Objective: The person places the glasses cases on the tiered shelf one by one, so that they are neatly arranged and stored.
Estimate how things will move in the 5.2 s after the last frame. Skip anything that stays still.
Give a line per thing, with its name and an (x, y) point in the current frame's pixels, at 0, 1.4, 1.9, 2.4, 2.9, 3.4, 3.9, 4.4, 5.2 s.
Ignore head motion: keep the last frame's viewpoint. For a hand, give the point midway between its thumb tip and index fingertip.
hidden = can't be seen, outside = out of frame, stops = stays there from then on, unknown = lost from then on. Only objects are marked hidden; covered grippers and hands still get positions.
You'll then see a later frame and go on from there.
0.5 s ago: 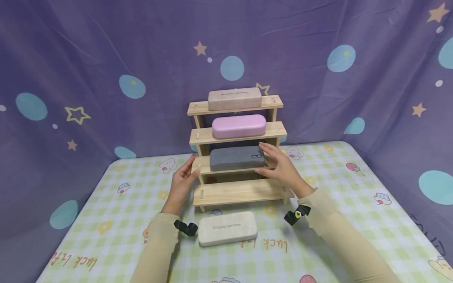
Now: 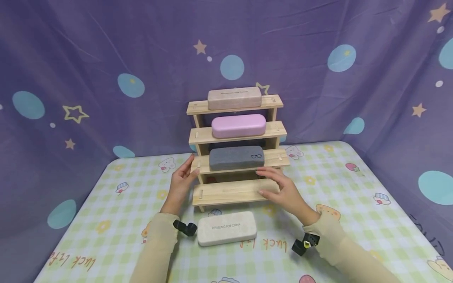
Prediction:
white glasses case: (226, 228) (227, 228) (227, 228) (229, 227) (237, 220) (244, 197) (243, 189) stops
right hand: (253, 183) (234, 224) (233, 225) (236, 223) (245, 216) (252, 195) (251, 186) stops

